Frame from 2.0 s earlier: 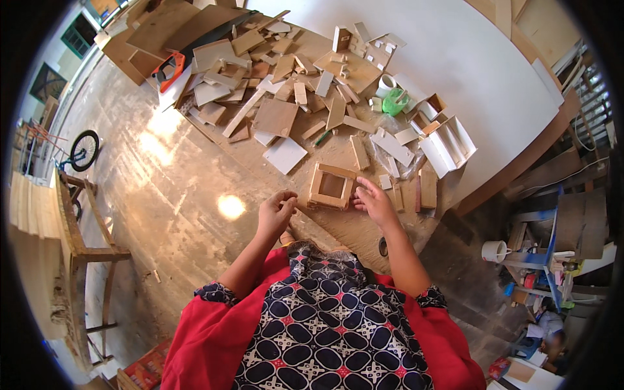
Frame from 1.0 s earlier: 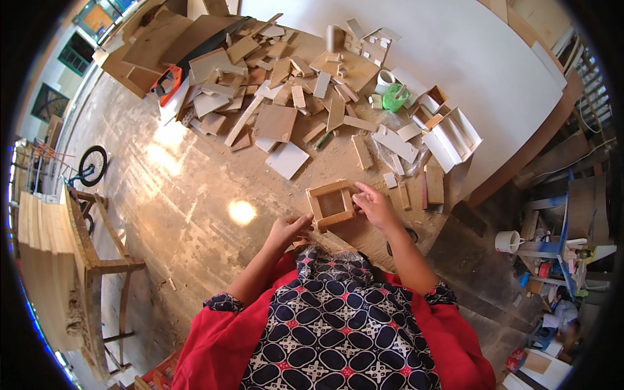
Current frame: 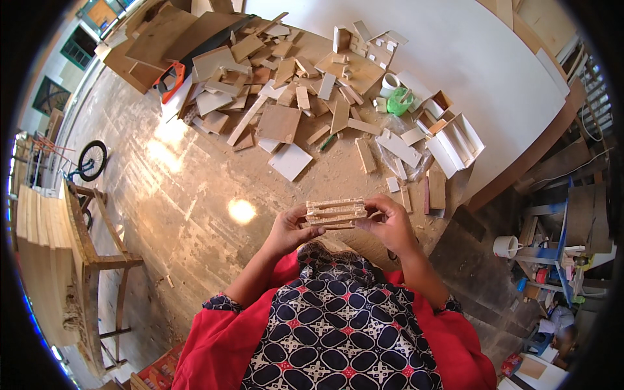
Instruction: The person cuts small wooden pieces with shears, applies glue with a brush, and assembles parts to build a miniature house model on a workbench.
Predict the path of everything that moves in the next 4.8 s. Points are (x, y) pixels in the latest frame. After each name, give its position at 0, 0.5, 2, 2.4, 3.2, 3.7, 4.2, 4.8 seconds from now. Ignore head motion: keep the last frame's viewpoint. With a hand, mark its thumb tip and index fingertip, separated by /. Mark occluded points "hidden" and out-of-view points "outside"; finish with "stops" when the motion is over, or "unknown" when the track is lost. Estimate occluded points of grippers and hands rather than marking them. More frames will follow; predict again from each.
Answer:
small square wooden frame model: (335, 214) (340, 219) (374, 228) (377, 231) (373, 219) (376, 226) (374, 233) (317, 190)
left hand: (323, 230)/(322, 212) (327, 227)/(332, 212) (359, 238)/(361, 216) (363, 247)/(363, 221) (350, 217)/(361, 216) (337, 205)/(363, 221) (357, 226)/(364, 229) (292, 198)/(309, 193)
right hand: (357, 221)/(358, 207) (365, 220)/(364, 208) (396, 233)/(400, 208) (401, 242)/(407, 210) (396, 198)/(386, 189) (387, 207)/(378, 195) (378, 208)/(370, 200) (411, 206)/(399, 203)

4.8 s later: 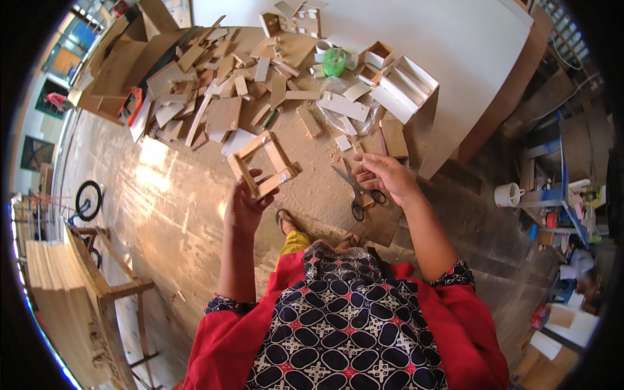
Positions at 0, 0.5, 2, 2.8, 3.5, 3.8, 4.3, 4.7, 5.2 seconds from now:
small square wooden frame model: (263, 165) (209, 197) (218, 213) (250, 203) (228, 212) (227, 216) (225, 216) (216, 220) (199, 226)
long thin white-faced wood strip: hidden hidden (349, 226) (324, 223) (290, 187) (291, 188) (278, 191) (266, 193) (257, 231)
short flat wood slat: hidden hidden (274, 190) (274, 190) (273, 185) (273, 184) (274, 178) (252, 190) (248, 238)
left hand: (239, 177)/(258, 170) (200, 208)/(217, 193) (204, 219)/(216, 209) (237, 206)/(245, 202) (220, 222)/(226, 217) (219, 227)/(225, 222) (219, 227)/(225, 221) (212, 230)/(219, 225) (194, 237)/(206, 229)
right hand: (365, 159)/(355, 160) (345, 222)/(337, 219) (349, 244)/(349, 241) (325, 220)/(325, 218) (290, 189)/(290, 186) (290, 186)/(290, 185) (285, 182)/(288, 178) (263, 188)/(265, 189) (259, 240)/(260, 241)

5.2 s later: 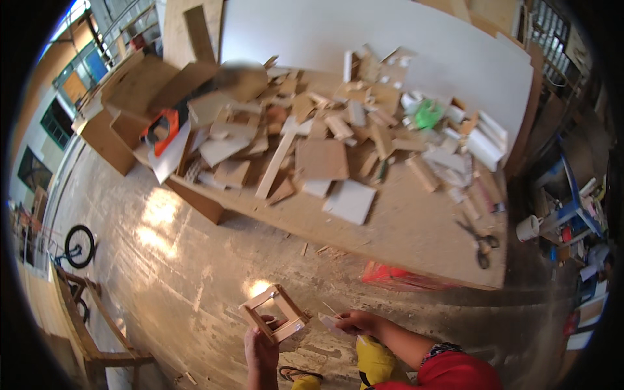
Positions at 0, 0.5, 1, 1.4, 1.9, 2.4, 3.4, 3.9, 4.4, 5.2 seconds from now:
small square wooden frame model: (274, 314) (404, 242) (409, 220) stops
long thin white-faced wood strip: (335, 313) (454, 182) (451, 157) stops
short flat wood slat: (330, 323) (455, 161) (440, 148) (440, 148) (432, 147) (416, 199) (444, 198) (422, 220) stops
left hand: (252, 328)/(266, 316) (368, 252)/(379, 250) (380, 224)/(386, 227) (379, 233)/(374, 242) (368, 247)/(351, 238) (372, 227)/(364, 216) (431, 222)/(442, 206) (411, 260)/(423, 243) (419, 266)/(426, 244) (414, 269)/(423, 246)
right hand: (334, 323)/(333, 324) (448, 181)/(448, 183) (458, 199)/(456, 195) (460, 181)/(457, 177) (434, 156)/(435, 156) (419, 198)/(411, 198) (439, 201)/(435, 194) (421, 217)/(428, 213) (417, 220)/(424, 213) (418, 221)/(422, 214)

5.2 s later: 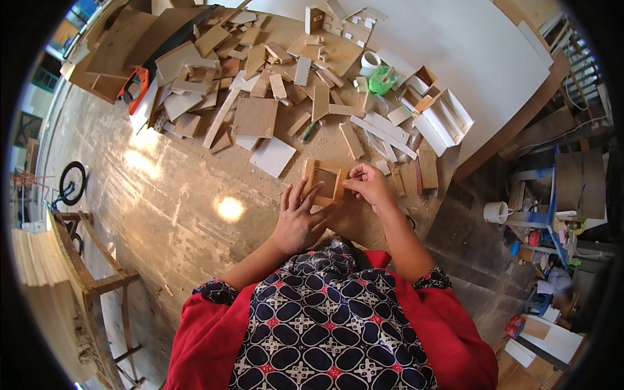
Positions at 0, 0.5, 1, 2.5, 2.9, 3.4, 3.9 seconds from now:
short flat wood slat: (339, 184) (339, 183) hidden (341, 119) (328, 170) (327, 169) (323, 167)
right hand: (343, 182)/(350, 176) (343, 182)/(349, 176) (394, 144)/(396, 144) (360, 120)/(360, 120) (339, 164)/(338, 160) (337, 163)/(337, 157) (334, 171)/(335, 160)

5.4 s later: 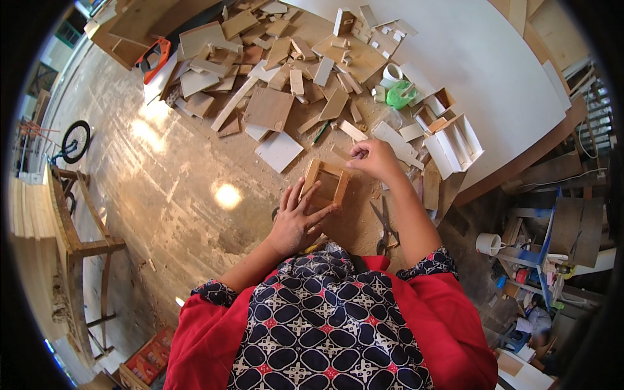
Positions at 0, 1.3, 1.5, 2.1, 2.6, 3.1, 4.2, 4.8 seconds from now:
short flat wood slat: (341, 153) (372, 171) (368, 173) (347, 168) (329, 169) (355, 148) (356, 154) hidden
left hand: (320, 228)/(336, 206) (321, 225)/(333, 206) (322, 224)/(332, 206) (313, 220)/(322, 191) (288, 211)/(291, 182) (282, 214)/(285, 185) (275, 213)/(278, 186) (273, 210)/(279, 185)
right hand: (349, 165)/(355, 155) (377, 183)/(384, 176) (375, 185)/(381, 176) (354, 181)/(359, 170) (336, 176)/(341, 167) (348, 171)/(353, 162) (365, 162)/(364, 158) (406, 195)/(408, 191)

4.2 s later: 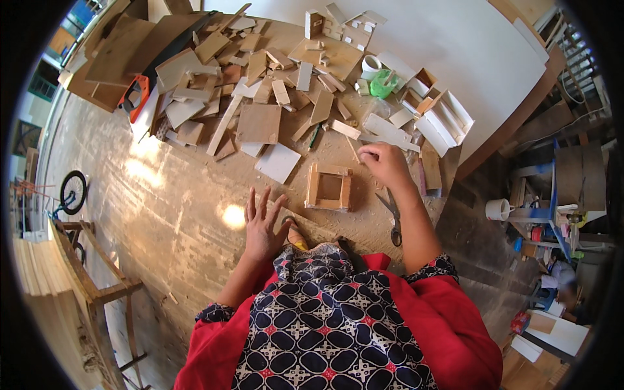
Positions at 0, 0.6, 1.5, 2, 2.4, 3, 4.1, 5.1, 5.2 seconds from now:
short narrow wood stick: (401, 182) (401, 182) (357, 194) (329, 199) (330, 198) (325, 216) (343, 217) hidden hidden
left hand: (286, 224)/(284, 197) (283, 220)/(285, 195) (283, 228)/(279, 203) (286, 229)/(276, 206) (298, 223)/(293, 198) (315, 215)/(319, 211) (338, 208)/(339, 203) (380, 254)/(381, 250) (383, 254)/(383, 250)
right hand: (364, 157)/(361, 153) (409, 180)/(410, 176) (365, 203)/(366, 191) (337, 205)/(336, 195) (339, 203)/(338, 193) (351, 221)/(340, 214) (364, 229)/(364, 225) (391, 254)/(392, 258) (393, 252)/(395, 257)

